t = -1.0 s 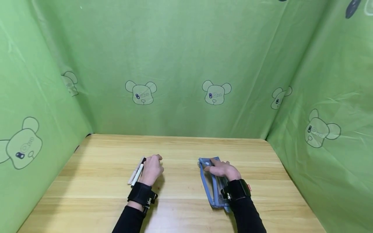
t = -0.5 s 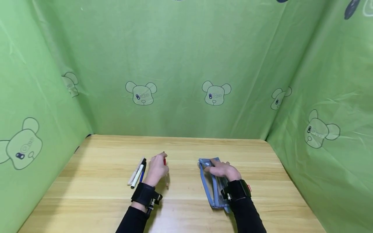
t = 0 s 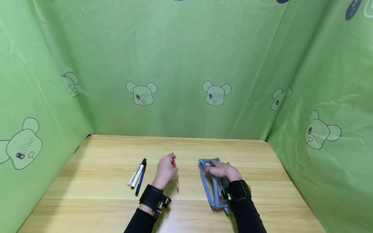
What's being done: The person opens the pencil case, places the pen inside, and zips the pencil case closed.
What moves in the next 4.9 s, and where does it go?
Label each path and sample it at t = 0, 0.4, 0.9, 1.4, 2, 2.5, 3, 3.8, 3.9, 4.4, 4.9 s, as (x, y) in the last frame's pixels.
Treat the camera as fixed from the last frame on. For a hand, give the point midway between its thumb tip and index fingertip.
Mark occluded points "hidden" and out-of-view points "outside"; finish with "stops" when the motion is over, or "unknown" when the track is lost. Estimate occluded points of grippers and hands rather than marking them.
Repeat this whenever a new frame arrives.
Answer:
red pen: (176, 173) (186, 176) (196, 179) (205, 183) (209, 183) (210, 179) hidden hidden hidden hidden hidden
left hand: (177, 162) (187, 164) (197, 167) (205, 174) (210, 175) (211, 174) stops

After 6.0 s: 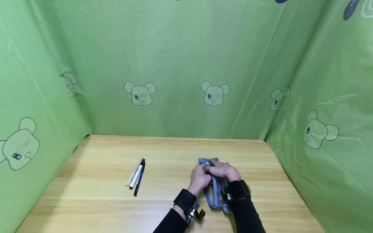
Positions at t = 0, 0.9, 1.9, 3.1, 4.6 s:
blue and black pen: (140, 179) (140, 179) (140, 179) hidden (143, 167)
left hand: (210, 175) (201, 168) (174, 164) (154, 169) (141, 168)

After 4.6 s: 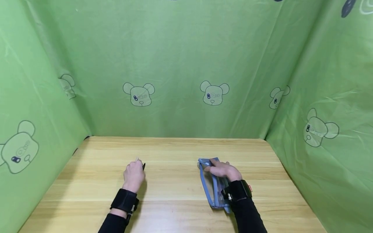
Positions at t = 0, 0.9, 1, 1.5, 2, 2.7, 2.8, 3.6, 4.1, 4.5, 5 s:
blue and black pen: (143, 168) (143, 167) (144, 167) (145, 170) (149, 178) (165, 177) (167, 176) (188, 181) (196, 181) (201, 182) (203, 183)
left hand: (141, 170) (144, 172) (145, 172) (146, 173) (155, 168) (170, 166) (171, 166) (190, 171) (197, 171) (202, 172) (204, 172)

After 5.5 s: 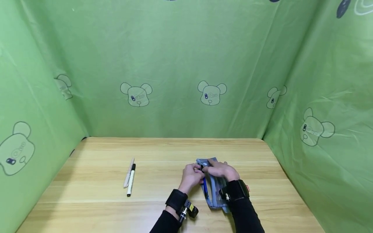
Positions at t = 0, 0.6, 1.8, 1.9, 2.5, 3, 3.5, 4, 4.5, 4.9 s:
left hand: (204, 172) (205, 170) (210, 173) (210, 173) (210, 174) (210, 175) (211, 175) (208, 174) (199, 170) (188, 166)

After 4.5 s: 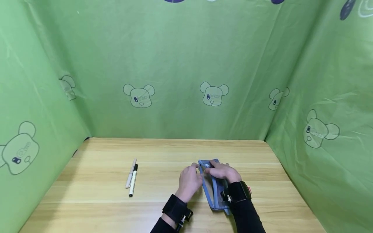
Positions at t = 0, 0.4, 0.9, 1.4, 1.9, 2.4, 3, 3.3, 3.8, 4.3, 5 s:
white marker with black cap: (133, 181) (133, 181) (133, 181) (133, 181) (133, 181) hidden hidden hidden hidden hidden (139, 171)
left hand: (201, 171) (190, 167) (182, 168) (171, 167) (157, 168) (147, 169) (140, 171) (140, 172) (141, 173) (138, 170) (139, 174)

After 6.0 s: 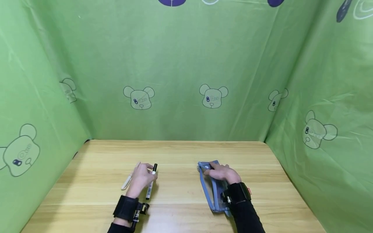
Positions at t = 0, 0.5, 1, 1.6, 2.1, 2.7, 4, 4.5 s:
white marker with black cap: (152, 182) (162, 181) (176, 179) (188, 181) (196, 182) (203, 185) (209, 182) hidden
left hand: (156, 172) (167, 173) (179, 171) (190, 174) (197, 175) (203, 177) (209, 180) (212, 180)

